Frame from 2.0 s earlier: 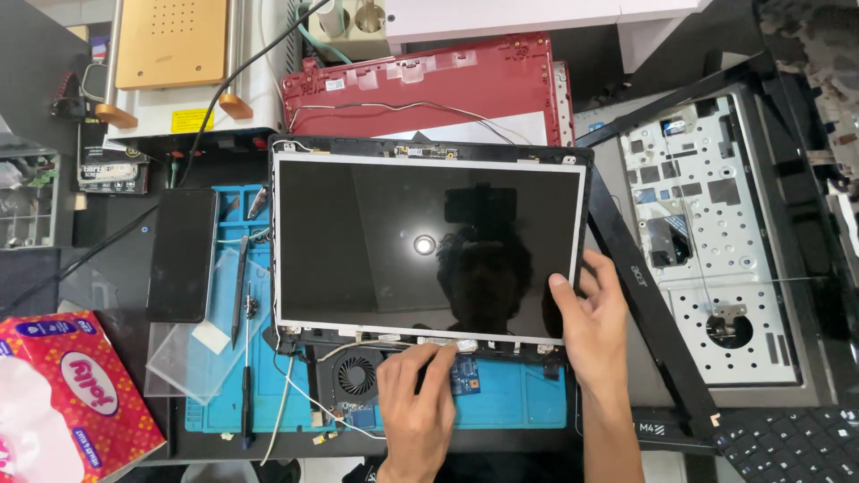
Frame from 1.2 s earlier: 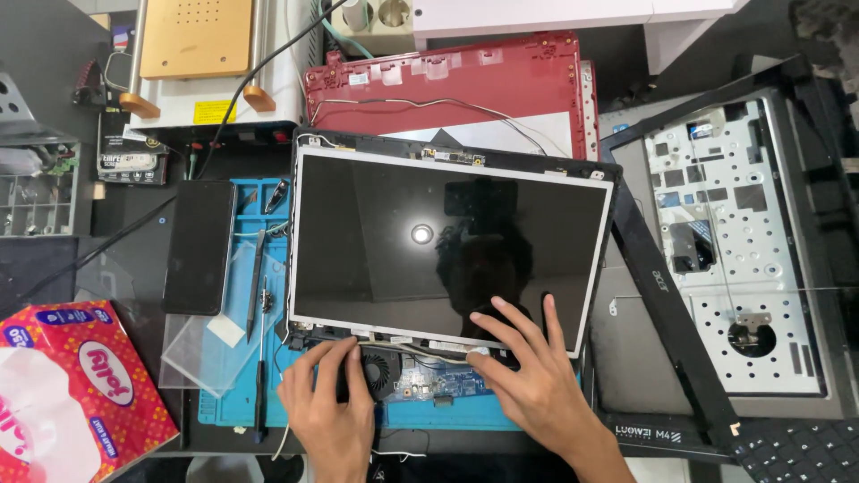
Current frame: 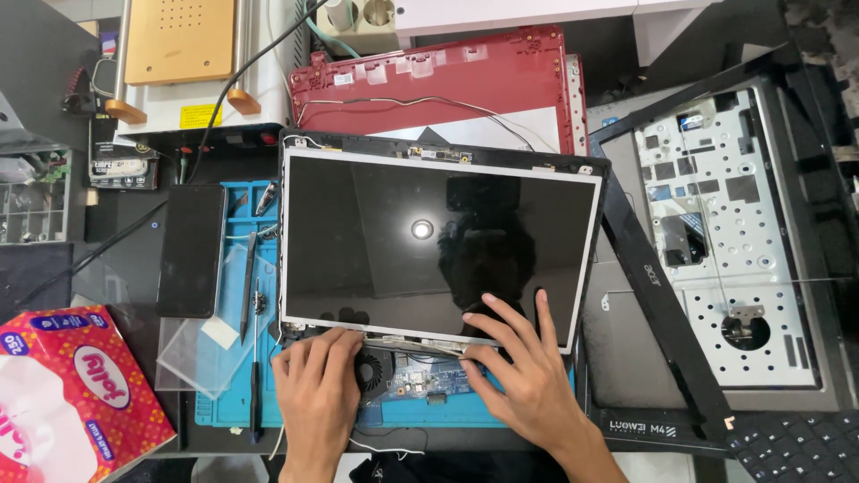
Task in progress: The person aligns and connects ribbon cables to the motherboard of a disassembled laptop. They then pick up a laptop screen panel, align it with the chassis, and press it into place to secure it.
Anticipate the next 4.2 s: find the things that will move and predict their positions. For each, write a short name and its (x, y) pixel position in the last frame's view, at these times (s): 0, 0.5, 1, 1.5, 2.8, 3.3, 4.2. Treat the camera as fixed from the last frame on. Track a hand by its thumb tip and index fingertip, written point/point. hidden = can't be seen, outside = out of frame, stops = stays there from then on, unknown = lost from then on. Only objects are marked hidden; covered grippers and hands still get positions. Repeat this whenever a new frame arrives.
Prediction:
left hand: (354, 352)/(354, 332) (344, 361)/(357, 332) (345, 364)/(358, 333) (363, 346)/(356, 337) (364, 340)/(341, 328) (375, 367)/(367, 338) (388, 363)/(383, 330)
right hand: (467, 365)/(471, 360) (469, 364)/(471, 359) (470, 366)/(472, 361) (468, 367)/(463, 362) (425, 354)/(434, 354) (424, 355)/(433, 356) (437, 354)/(442, 348)

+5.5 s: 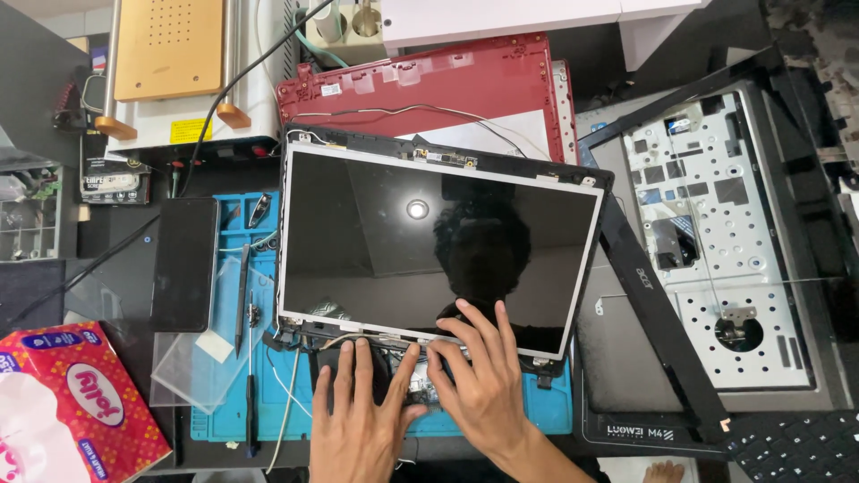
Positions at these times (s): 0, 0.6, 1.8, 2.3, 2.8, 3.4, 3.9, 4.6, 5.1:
left hand: (425, 405)/(411, 342) (426, 403)/(412, 336) (422, 405)/(404, 337) (417, 400)/(398, 337) (398, 388)/(370, 339) (386, 380)/(364, 334) (385, 383)/(366, 338) (369, 372)/(359, 336) (363, 374)/(359, 337)
right hand: (432, 356)/(435, 345) (431, 368)/(424, 347) (434, 370)/(422, 345) (436, 373)/(422, 345) (434, 375)/(421, 348) (431, 374)/(424, 347) (399, 387)/(384, 344) (394, 381)/(379, 338) (411, 378)/(381, 337)

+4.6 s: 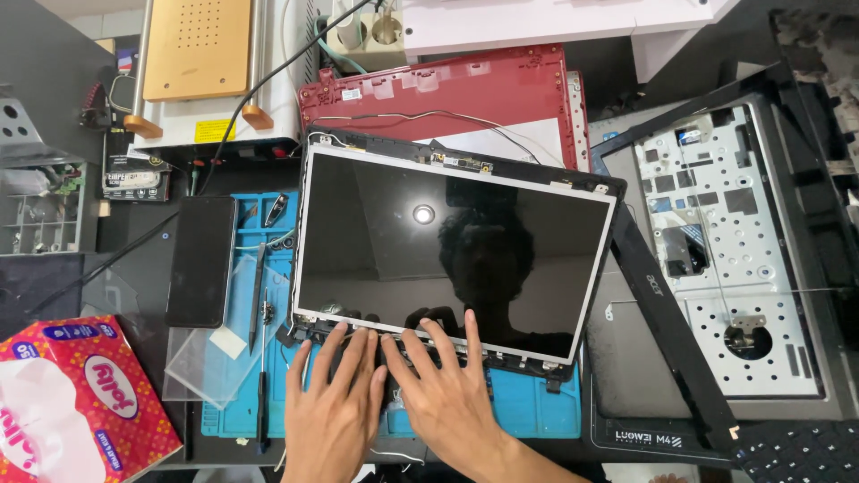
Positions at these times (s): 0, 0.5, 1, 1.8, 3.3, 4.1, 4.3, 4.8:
left hand: (379, 372)/(370, 335) (373, 374)/(369, 337) (381, 368)/(369, 334) (400, 375)/(390, 330) (450, 397)/(435, 344) (482, 405)/(478, 354) (484, 404)/(479, 354) (494, 409)/(471, 353)
right hand: (403, 381)/(390, 338) (421, 379)/(392, 337) (415, 378)/(392, 335) (428, 391)/(410, 340) (487, 362)/(495, 354) (518, 354)/(523, 337) (524, 359)/(525, 345) (517, 353)/(513, 321)

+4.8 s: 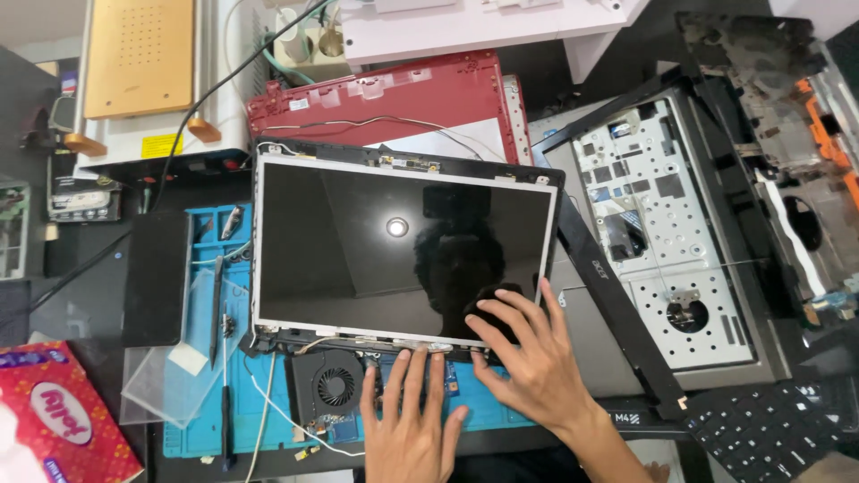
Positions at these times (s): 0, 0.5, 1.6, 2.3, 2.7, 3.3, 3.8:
thin grey display cable: (381, 346) (388, 341) (386, 341) (385, 343) (389, 341) (393, 338) (397, 339)
left hand: (462, 407)/(437, 354) (474, 405)/(444, 355) (471, 409)/(443, 358) (467, 408)/(444, 356) (467, 405)/(445, 353) (470, 397)/(450, 346) (471, 399)/(454, 347)
right hand: (480, 350)/(473, 320) (523, 365)/(556, 300) (556, 379)/(584, 310) (562, 360)/(579, 304) (546, 342)/(574, 288) (531, 336)/(569, 277) (503, 348)/(537, 291)

